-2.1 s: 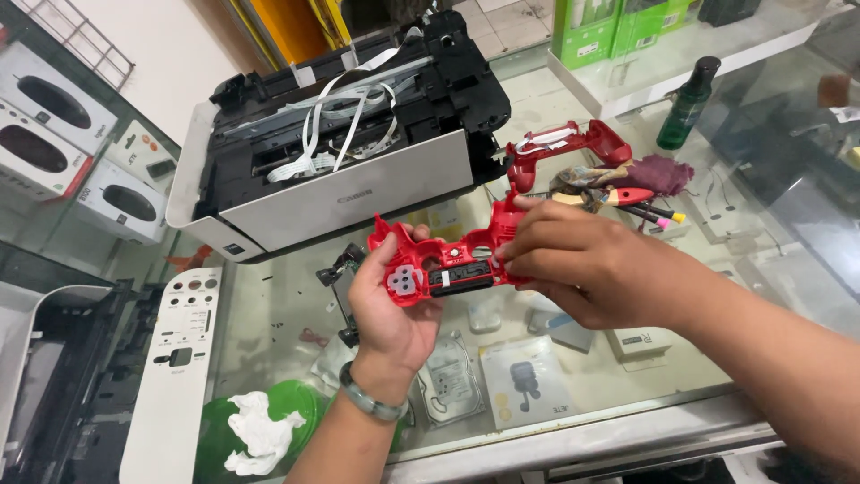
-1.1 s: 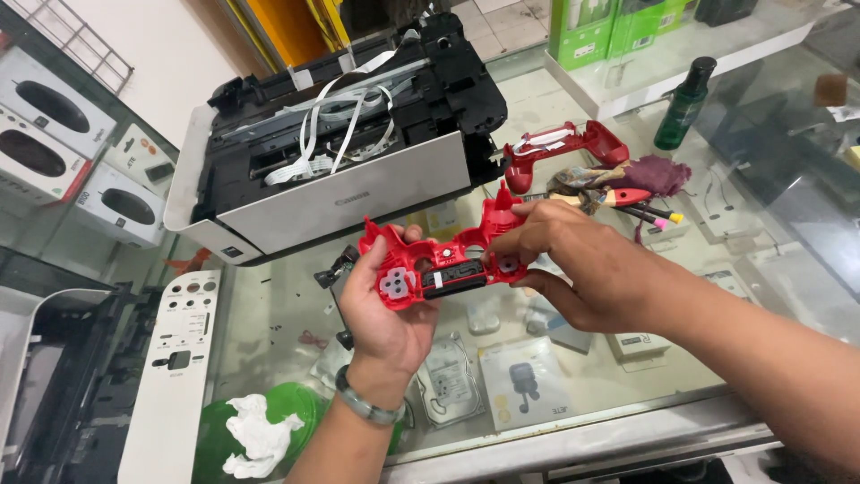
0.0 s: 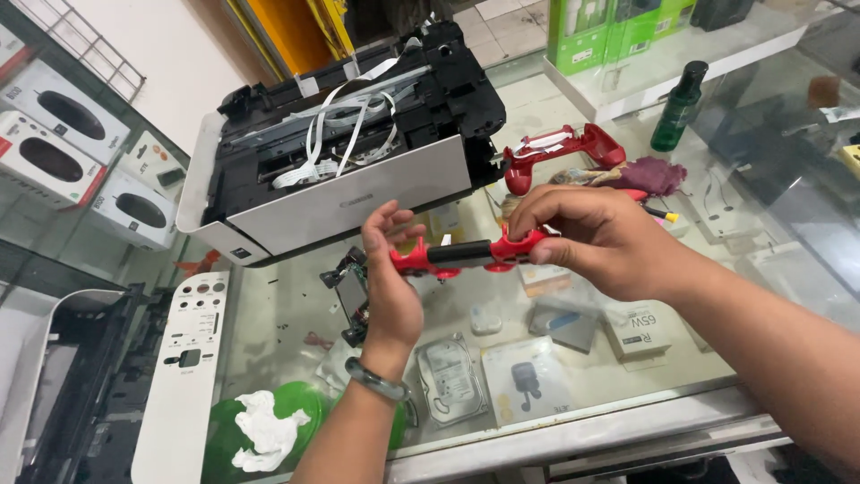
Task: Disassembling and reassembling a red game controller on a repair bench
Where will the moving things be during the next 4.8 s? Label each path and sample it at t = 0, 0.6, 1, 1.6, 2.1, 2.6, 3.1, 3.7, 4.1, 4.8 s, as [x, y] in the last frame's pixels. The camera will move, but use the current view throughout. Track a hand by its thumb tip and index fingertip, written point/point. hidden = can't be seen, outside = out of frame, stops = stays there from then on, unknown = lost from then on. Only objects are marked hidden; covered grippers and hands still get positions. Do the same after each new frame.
red controller front shell with grey button pads: [464, 253] [456, 276] [445, 305] [443, 296] [447, 294] [465, 265] [487, 256] [476, 238] [478, 239] [471, 222]
left hand: [365, 238]/[399, 208] [350, 266]/[394, 268] [308, 322]/[365, 309] [315, 301]/[358, 311] [321, 298]/[365, 318] [364, 291]/[393, 288] [439, 338]/[430, 305] [456, 318]/[420, 268] [452, 319]/[406, 281] [417, 275]/[351, 214]
right hand: [532, 253]/[518, 242] [533, 295]/[518, 267] [507, 328]/[505, 310] [511, 311]/[513, 292] [510, 310]/[508, 293] [535, 267]/[527, 248] [554, 246]/[543, 229] [543, 240]/[547, 234] [559, 241]/[548, 230] [540, 227]/[544, 223]

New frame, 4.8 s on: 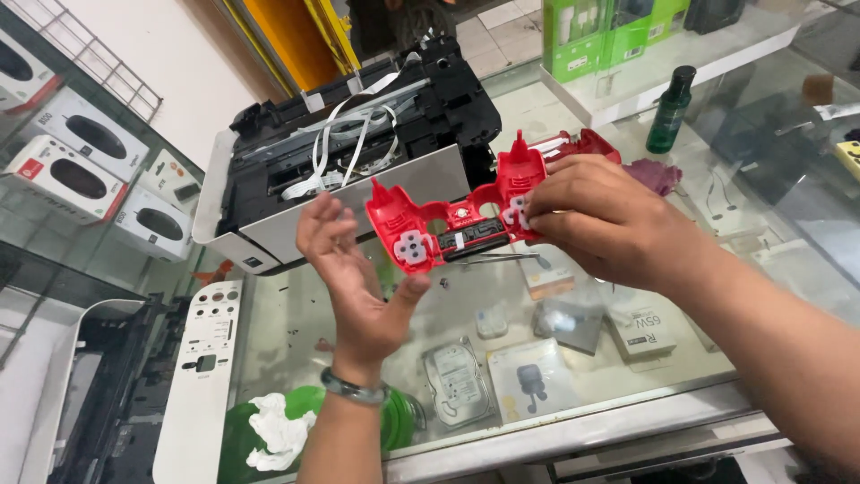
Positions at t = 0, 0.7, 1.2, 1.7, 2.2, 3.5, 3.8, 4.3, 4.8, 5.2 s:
red controller front shell with grey button pads: [466, 226] [461, 253] [472, 263] [476, 265] [470, 266] [471, 269] [470, 270] [468, 269] [463, 273] [463, 277]
left hand: [416, 277]/[354, 222] [425, 263]/[416, 220] [441, 271]/[429, 221] [456, 270]/[433, 226] [446, 261]/[423, 224] [444, 259]/[427, 226] [441, 260]/[426, 228] [442, 254]/[427, 226] [423, 244]/[418, 220] [421, 244]/[418, 226]
right hand: [531, 229]/[535, 225] [529, 202]/[533, 166] [503, 260]/[504, 220] [513, 270]/[507, 223] [516, 251]/[503, 225] [508, 264]/[505, 234] [505, 270]/[506, 234] [506, 277]/[504, 240] [503, 285]/[497, 245] [502, 290]/[494, 250]

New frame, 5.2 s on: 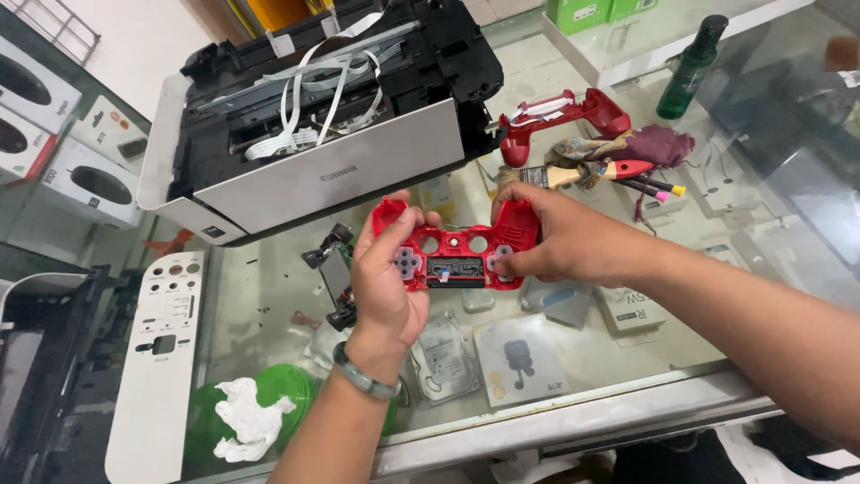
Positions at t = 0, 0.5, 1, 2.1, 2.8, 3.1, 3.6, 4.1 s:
red controller front shell with grey button pads: [454, 253] [455, 251] [453, 249] [432, 235] [434, 234] [439, 237] stops
left hand: [408, 216]/[405, 194] [400, 209]/[405, 190] [401, 209]/[403, 186] [380, 210]/[372, 190] [382, 209]/[373, 187] [389, 212]/[379, 191] stops
right hand: [497, 267]/[489, 222] [511, 263]/[489, 214] [525, 258]/[489, 212] [493, 252]/[496, 226] [484, 250]/[485, 238] [488, 248]/[495, 249] [502, 245]/[504, 218] [501, 240]/[505, 223]

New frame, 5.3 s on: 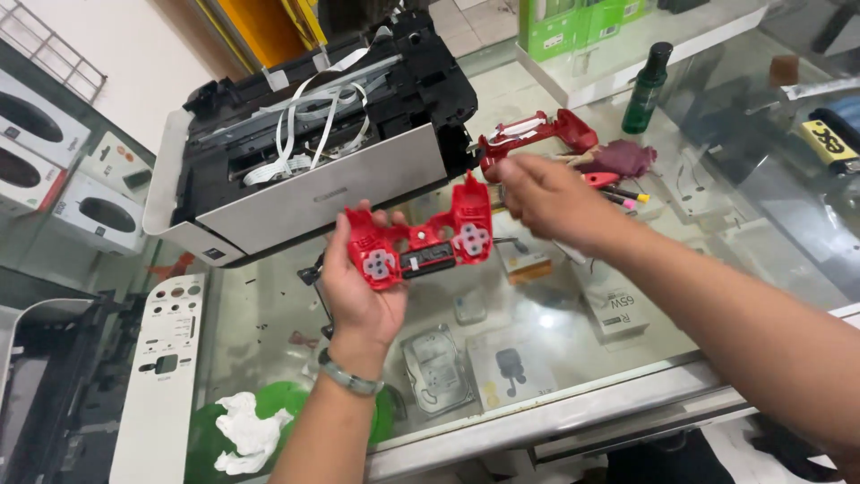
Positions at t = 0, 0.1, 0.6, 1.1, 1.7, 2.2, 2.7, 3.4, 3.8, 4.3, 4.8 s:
red controller front shell with grey button pads: [422, 246] [437, 251] [479, 269] [504, 318] [501, 312] [498, 315] [489, 314] [495, 318] [501, 321] [488, 294] [479, 283]
left hand: [340, 218]/[364, 204] [346, 220]/[384, 206] [372, 215]/[402, 209] [268, 204]/[279, 195] [357, 252]/[341, 242] [422, 276]/[431, 271] [466, 263]/[472, 242] [485, 287]/[474, 283] [494, 292]/[475, 307] [478, 284]/[460, 270] [470, 269]/[466, 266]
right hand: [506, 161]/[490, 186] [492, 178]/[478, 210] [503, 188]/[503, 218] [489, 247]/[481, 260] [484, 245]/[478, 245] [483, 239]/[482, 231] [476, 255]/[463, 244] [549, 269]/[571, 280] [567, 268]/[571, 288] [527, 253]/[533, 251] [507, 230]/[490, 219]

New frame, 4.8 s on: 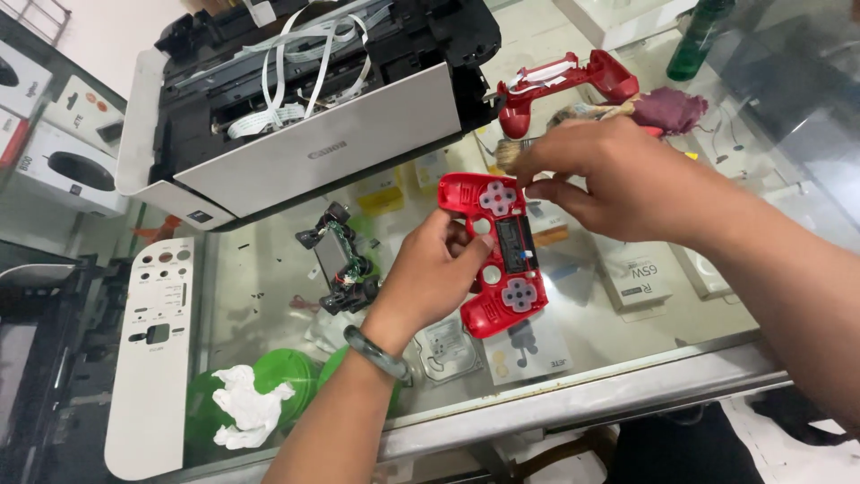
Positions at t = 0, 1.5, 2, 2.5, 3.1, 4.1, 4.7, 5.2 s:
red controller front shell with grey button pads: [497, 251] [510, 246] [508, 242] [511, 243] [513, 245] [480, 217] [474, 209] [475, 210]
left hand: [487, 236]/[482, 232] [503, 238]/[495, 221] [502, 232]/[492, 217] [505, 237]/[489, 219] [506, 235]/[494, 217] [473, 210]/[464, 213] [469, 207]/[459, 195] [470, 210]/[463, 191]
right hand: [533, 191]/[513, 179] [516, 196]/[519, 194] [518, 178]/[525, 178] [516, 188]/[528, 189] [527, 191]/[519, 184] [534, 184]/[543, 187] [528, 210]/[532, 210] [534, 209]/[534, 205]

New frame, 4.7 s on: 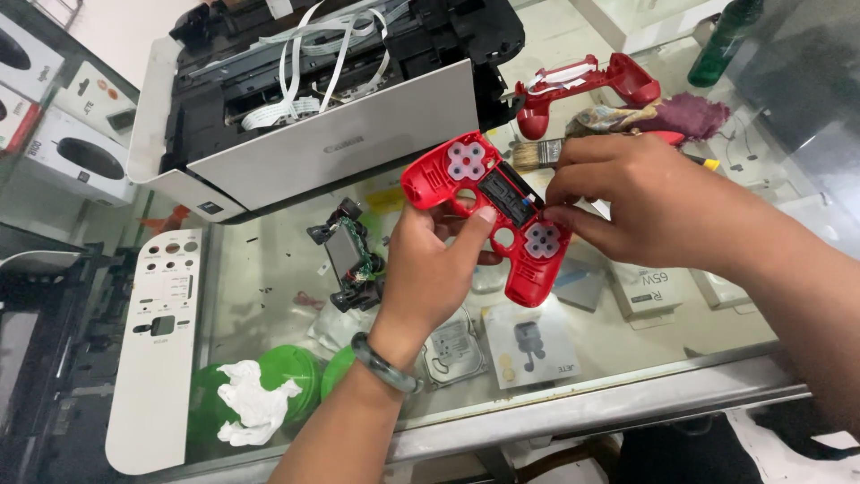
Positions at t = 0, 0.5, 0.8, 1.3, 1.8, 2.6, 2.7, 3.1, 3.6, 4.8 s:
red controller front shell with grey button pads: [493, 211] [495, 211] [495, 212] [497, 214] [501, 218] [483, 219] [444, 204] [350, 179] [371, 184] [491, 231]
left hand: [489, 209]/[478, 196] [490, 212]/[483, 192] [490, 211]/[485, 203] [491, 211]/[487, 199] [494, 212]/[484, 204] [472, 213]/[472, 210] [434, 203]/[427, 187] [336, 156]/[343, 150] [360, 163]/[370, 161] [483, 210]/[492, 206]
right hand: [549, 214]/[553, 213] [555, 212]/[555, 209] [556, 209]/[564, 204] [551, 215]/[568, 215] [549, 224]/[565, 221] [554, 173]/[557, 172] [539, 189]/[532, 177] [501, 230]/[501, 223] [429, 243]/[423, 239] [524, 163]/[519, 173]

